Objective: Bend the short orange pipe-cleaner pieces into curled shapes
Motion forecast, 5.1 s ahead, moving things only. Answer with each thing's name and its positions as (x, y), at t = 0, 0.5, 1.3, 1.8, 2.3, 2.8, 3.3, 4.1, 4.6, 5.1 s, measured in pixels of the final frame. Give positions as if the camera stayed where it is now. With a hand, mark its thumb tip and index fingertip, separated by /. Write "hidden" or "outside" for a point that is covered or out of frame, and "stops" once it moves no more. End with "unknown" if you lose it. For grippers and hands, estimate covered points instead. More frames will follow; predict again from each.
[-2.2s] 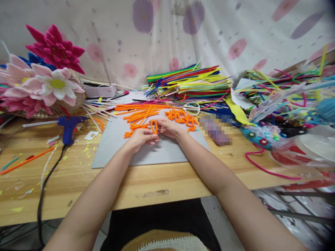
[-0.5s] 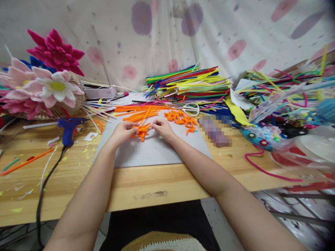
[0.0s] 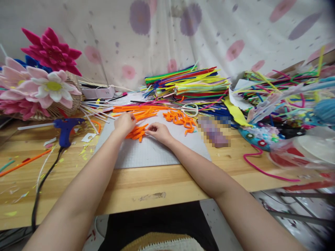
short orange pipe cleaner: (139, 119) (151, 115) (159, 118) (155, 117) (155, 119) (158, 120) (161, 123) (151, 121) hidden hidden
left hand: (136, 120)/(135, 121) (142, 117)/(144, 118) (141, 120)/(137, 110) (153, 127)/(152, 126) (157, 130)/(155, 129) (155, 131)/(155, 129) (158, 133)/(158, 131) (148, 126)/(146, 122) (134, 120)/(132, 120) (131, 116)/(132, 116)
right hand: (145, 131)/(148, 132) (160, 116)/(160, 118) (158, 123)/(162, 123) (159, 120)/(160, 120) (157, 120)/(159, 120) (162, 116)/(158, 117) (161, 115)/(158, 118) (157, 115)/(156, 119) (155, 120)/(154, 122) (156, 120)/(155, 122)

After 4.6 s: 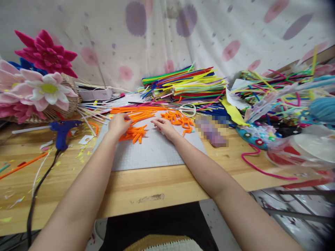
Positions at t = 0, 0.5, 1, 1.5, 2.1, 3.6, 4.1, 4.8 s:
short orange pipe cleaner: hidden (134, 117) (151, 114) (153, 121) (152, 121) (158, 126) (130, 112) hidden
left hand: (132, 122)/(130, 121) (129, 117)/(130, 118) (144, 118)/(146, 118) (154, 128)/(156, 129) (156, 131)/(157, 132) (159, 134)/(162, 134) (131, 119)/(134, 120) (129, 121)/(129, 123)
right hand: (153, 122)/(152, 124) (153, 121)/(153, 124) (157, 114)/(158, 117) (153, 118)/(155, 120) (153, 119)/(154, 121) (155, 116)/(160, 120) (155, 121)/(155, 121) (151, 123)/(151, 119)

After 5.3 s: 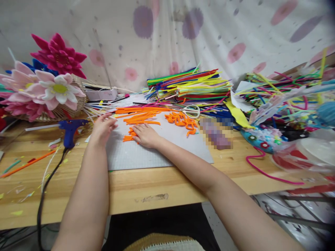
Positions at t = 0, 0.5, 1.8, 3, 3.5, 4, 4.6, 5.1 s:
short orange pipe cleaner: (148, 123) hidden (149, 116) (150, 125) (151, 125) (154, 124) (151, 127) (155, 129)
left hand: (115, 120)/(110, 114) (92, 116)/(90, 114) (139, 123)/(142, 118) (159, 132)/(156, 131) (160, 134)/(157, 132) (160, 134)/(159, 128) (157, 135)/(158, 134) (159, 140)/(162, 137)
right hand: (132, 137)/(131, 128) (133, 132)/(132, 122) (159, 113)/(155, 113) (152, 126)/(155, 125) (150, 125)/(155, 125) (153, 123)/(158, 124) (151, 127)/(154, 126) (153, 122)/(153, 126)

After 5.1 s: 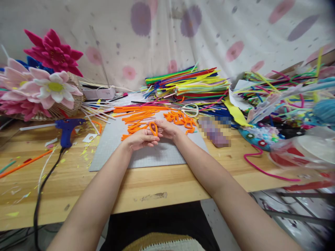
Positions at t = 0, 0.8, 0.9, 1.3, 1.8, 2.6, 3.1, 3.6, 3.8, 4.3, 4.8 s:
short orange pipe cleaner: (154, 128) (155, 129) (155, 129) (156, 128) (132, 127) hidden hidden hidden hidden hidden hidden
short orange pipe cleaner: hidden hidden hidden hidden hidden (147, 114) (150, 118) (148, 120) (149, 121) (153, 125) (155, 127)
left hand: (158, 139)/(161, 136) (159, 139)/(161, 137) (158, 139)/(160, 137) (156, 136)/(158, 132) (132, 124)/(133, 125) (140, 121)/(143, 116) (149, 124)/(149, 124) (154, 128)/(152, 127) (153, 129)/(152, 128) (157, 136)/(156, 136) (157, 138)/(159, 137)
right hand: (151, 121)/(151, 125) (153, 121)/(152, 124) (153, 121)/(152, 124) (154, 117)/(155, 121) (156, 125)/(154, 124) (155, 118)/(154, 119) (153, 120)/(155, 118) (151, 125)/(153, 124) (151, 126)/(153, 124) (156, 121)/(153, 121) (155, 121)/(155, 124)

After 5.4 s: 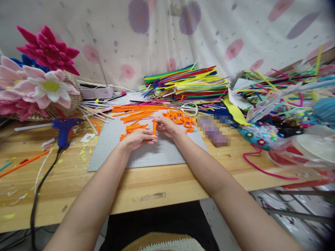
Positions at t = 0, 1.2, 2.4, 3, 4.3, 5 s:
short orange pipe cleaner: (154, 127) (133, 126) hidden hidden hidden hidden
short orange pipe cleaner: hidden hidden (156, 116) (155, 119) (158, 122) (159, 124)
left hand: (156, 138)/(157, 136) (130, 123)/(128, 124) (154, 121)/(155, 121) (157, 125)/(158, 125) (158, 127)/(159, 127) (159, 129)/(162, 129)
right hand: (154, 120)/(156, 122) (151, 120)/(152, 121) (158, 113)/(161, 114) (156, 118)/(159, 119) (160, 116)/(156, 118) (158, 116)/(159, 119)

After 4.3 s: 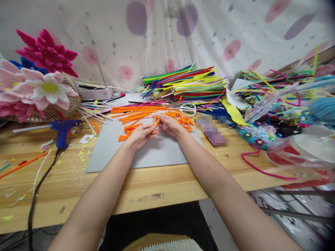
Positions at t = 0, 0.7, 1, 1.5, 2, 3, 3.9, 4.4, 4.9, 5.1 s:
short orange pipe cleaner: hidden hidden hidden hidden (137, 114) (152, 116) (151, 123) (155, 124) stops
left hand: (156, 128)/(157, 128) (158, 130)/(160, 129) (152, 127)/(152, 126) (133, 119)/(131, 119) (133, 113)/(133, 112) (153, 121)/(154, 123) (158, 131)/(157, 132) stops
right hand: (158, 117)/(155, 119) (156, 117)/(157, 120) (154, 117)/(158, 121) (152, 119)/(152, 121) (152, 121)/(152, 123) (153, 112)/(155, 116) (148, 121)/(153, 124) (155, 116)/(156, 121) stops

